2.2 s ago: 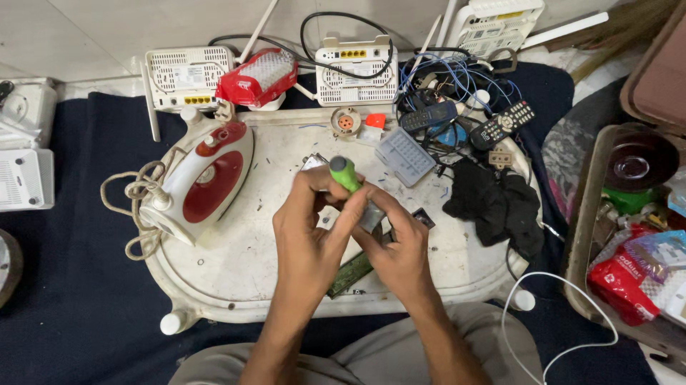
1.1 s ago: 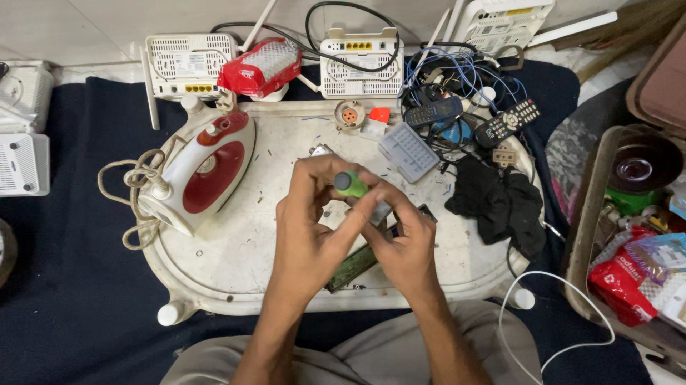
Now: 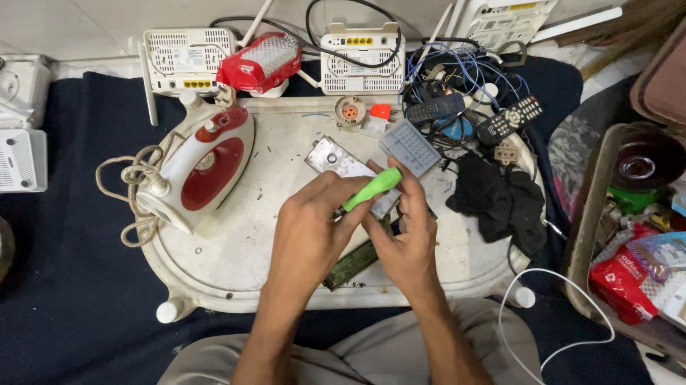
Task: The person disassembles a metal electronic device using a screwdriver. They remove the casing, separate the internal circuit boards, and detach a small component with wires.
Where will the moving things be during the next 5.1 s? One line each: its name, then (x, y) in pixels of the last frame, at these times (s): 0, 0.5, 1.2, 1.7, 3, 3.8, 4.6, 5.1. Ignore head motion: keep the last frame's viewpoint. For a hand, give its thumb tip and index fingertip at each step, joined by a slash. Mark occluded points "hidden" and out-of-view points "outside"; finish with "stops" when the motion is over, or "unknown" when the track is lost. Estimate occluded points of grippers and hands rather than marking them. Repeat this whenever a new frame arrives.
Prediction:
green-handled screwdriver: (367, 194) (375, 181) (374, 188) (354, 168) (412, 262) (303, 203) (355, 209) (342, 236)
gray vented metal cover: (348, 171) (346, 168) (348, 166) (346, 158) (359, 152) (361, 158) (332, 178) (318, 182)
dark metal chassis with circuit boards: hidden hidden hidden hidden (352, 180) (354, 186) (360, 167) (355, 176)
left hand: (367, 204)/(369, 181) (374, 195)/(364, 176) (376, 200)/(368, 184) (367, 179)/(352, 168) (423, 268)/(416, 262) (342, 203)/(325, 183) (376, 226)/(357, 181) (353, 229)/(338, 193)
right hand: (362, 214)/(391, 162) (376, 219)/(392, 174) (404, 200)/(403, 181) (396, 209)/(388, 180) (390, 199)/(394, 164) (402, 198)/(408, 158) (395, 206)/(392, 177) (399, 205)/(383, 177)

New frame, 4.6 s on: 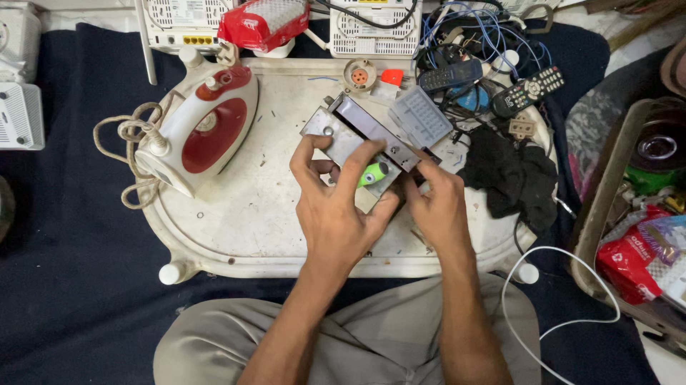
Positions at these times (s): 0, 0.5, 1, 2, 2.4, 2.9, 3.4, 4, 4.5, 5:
green-handled screwdriver: (370, 174) (353, 204) (289, 175) (345, 156) (348, 170) (367, 169) (370, 177) (360, 173) (371, 178) (380, 183)
gray vented metal cover: (345, 142) (329, 146) hidden hidden hidden hidden hidden hidden (374, 199) (381, 137)
dark metal chassis with circuit boards: (375, 132) (369, 141) (350, 160) (347, 170) (344, 173) (336, 168) (336, 173) (334, 170) (337, 175) (340, 180)
left hand: (390, 194)/(375, 144) (364, 198)/(351, 158) (318, 177)/(305, 164) (364, 197)/(336, 143) (358, 198)/(348, 153) (360, 182)/(358, 152) (358, 182)/(358, 157) (350, 183)/(351, 154) (354, 188)/(359, 162) (360, 188)/(363, 169)
right hand: (408, 175)/(407, 145) (412, 174)/(399, 143) (352, 193)/(338, 179) (383, 183)/(415, 151) (407, 173)/(417, 163) (385, 177)/(410, 154) (390, 180)/(402, 154) (373, 189)/(399, 149) (375, 182)/(387, 159) (368, 189)/(389, 164)

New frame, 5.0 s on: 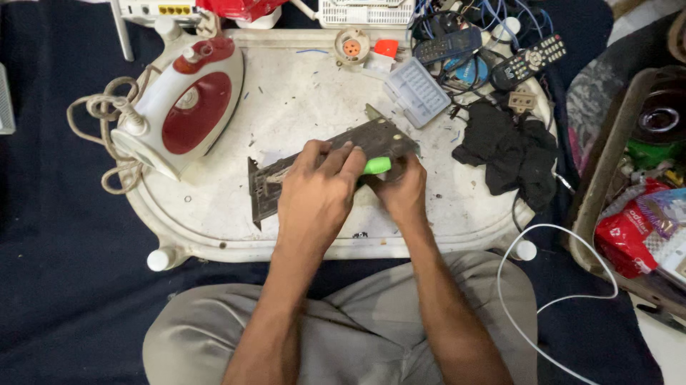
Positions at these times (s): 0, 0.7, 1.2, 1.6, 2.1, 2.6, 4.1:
green-handled screwdriver: (373, 166) (378, 170) (365, 172) (367, 178) (379, 193) (330, 167) (312, 166)
gray vented metal cover: (374, 115) (324, 134) (319, 136) (324, 138) (248, 140) (239, 133) (325, 118)
dark metal chassis with circuit boards: (330, 163) (330, 163) (321, 165) (319, 170) (324, 173) (319, 148) (315, 151)
left hand: (351, 172)/(354, 151) (356, 179)/(360, 154) (344, 178)/(350, 154) (346, 184)/(353, 159) (355, 196)/(364, 169) (315, 174)/(325, 146) (301, 172)/(309, 140)
right hand: (361, 172)/(383, 145) (355, 170)/(367, 147) (354, 171)/(369, 149) (355, 161)/(389, 108) (370, 153)/(381, 125) (341, 174)/(377, 126) (369, 150)/(411, 119)

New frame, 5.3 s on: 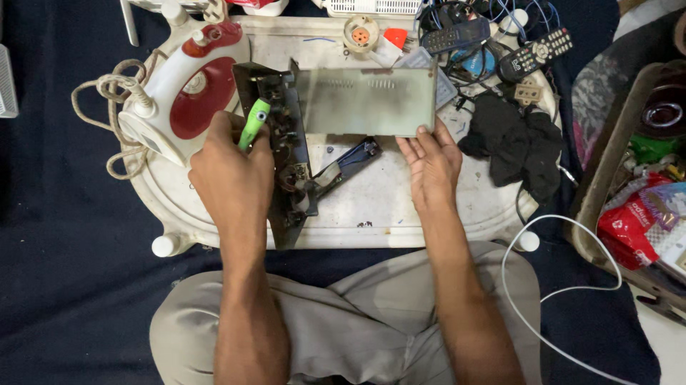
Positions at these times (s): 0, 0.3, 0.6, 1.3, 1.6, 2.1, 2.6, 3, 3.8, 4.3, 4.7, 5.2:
green-handled screwdriver: (253, 126) (244, 124) (242, 120) (219, 114) (213, 113) (211, 110) (261, 117) (282, 133) (320, 121) (338, 181) (355, 190) (356, 199)
gray vented metal cover: (367, 102) (426, 79) (425, 85) (420, 95) stops
dark metal chassis with circuit boards: (283, 150) (283, 147) (284, 142) (275, 133) (271, 131) (284, 136) (309, 158) (321, 165) (314, 164) stops
narrow black panel with green circuit board: (337, 171) (337, 171) (337, 171) (330, 174) (331, 171) (373, 162) (373, 180) (373, 186) (364, 180) (370, 151) (366, 138) (367, 129)
left hand: (260, 129)/(245, 131) (262, 125)/(244, 131) (264, 118)/(247, 125) (249, 107)/(232, 123) (246, 106)/(230, 118) (253, 108)/(243, 101) (293, 129)/(290, 124) (307, 141)/(303, 135) (328, 139)/(331, 123) (360, 181)/(348, 169) (360, 194)/(355, 183) (360, 205)/(347, 202)
right hand: (421, 130)/(424, 112) (450, 137)/(465, 123) (433, 147)/(429, 142) (363, 159)/(382, 146) (366, 155)/(382, 140) (419, 132)/(420, 112) (390, 127)/(391, 112) (388, 134)/(396, 115) (368, 181)/(378, 163) (380, 154)/(374, 140) (390, 137)/(373, 142) (391, 132)/(373, 141)

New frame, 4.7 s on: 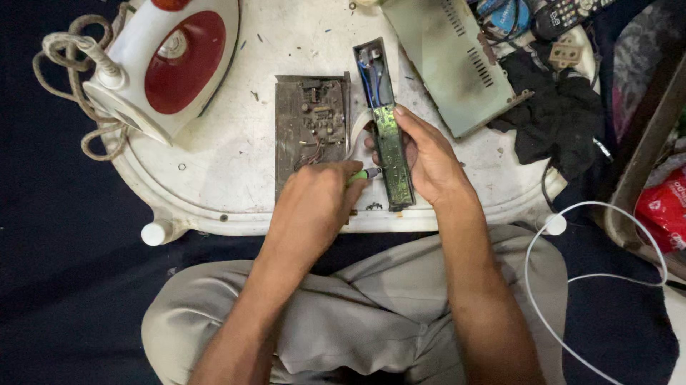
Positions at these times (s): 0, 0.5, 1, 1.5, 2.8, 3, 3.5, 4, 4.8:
green-handled screwdriver: (359, 175) (360, 186) hidden hidden (355, 179) (362, 175) (372, 172) (366, 172) (373, 186)
left hand: (365, 181)/(359, 167) (365, 194)/(349, 190) (361, 196)/(363, 183) (355, 198)/(363, 183) (368, 169)/(356, 180) (374, 182)/(357, 178) (373, 187)/(361, 192) (364, 168)/(376, 193) (374, 199)/(377, 173)
right hand: (399, 110)/(379, 116) (401, 105)/(378, 115) (399, 103)/(380, 113) (399, 104)/(378, 115) (405, 104)/(385, 109) (400, 103)/(382, 109) (398, 103)/(378, 107) (393, 106)/(374, 109) (386, 115)/(373, 134)

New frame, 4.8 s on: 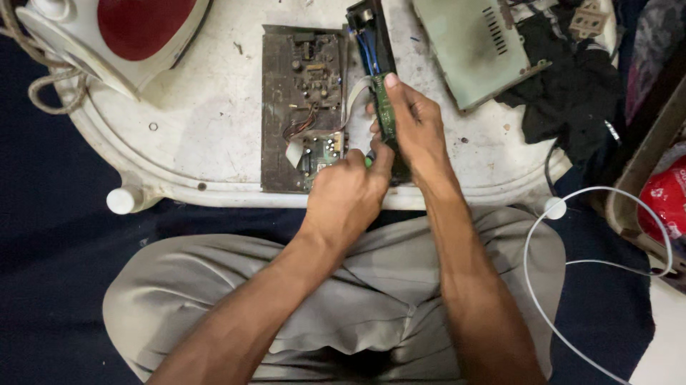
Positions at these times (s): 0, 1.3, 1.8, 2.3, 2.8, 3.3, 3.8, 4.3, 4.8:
green-handled screwdriver: (370, 159) (378, 154) (379, 145) (382, 141) (378, 138) (377, 138) (376, 137) (375, 137) (353, 154)
narrow black panel with green circuit board: (383, 90) (407, 77) (404, 73) (402, 77) (392, 79) (395, 78) stops
left hand: (369, 174)/(375, 145) (399, 149)/(384, 151) (387, 152)/(370, 147) (391, 150)/(368, 150) (389, 151)/(362, 144) (367, 153)/(367, 129) (380, 134)/(363, 134) (381, 146)/(356, 149) (378, 145)/(367, 134)
right hand: (391, 78)/(373, 99) (419, 63)/(397, 81) (418, 58)/(394, 73) (415, 57)/(389, 77) (406, 61)/(380, 83) (409, 59)/(379, 81) (410, 64)/(379, 86) (416, 60)/(385, 78) (412, 61)/(386, 81)

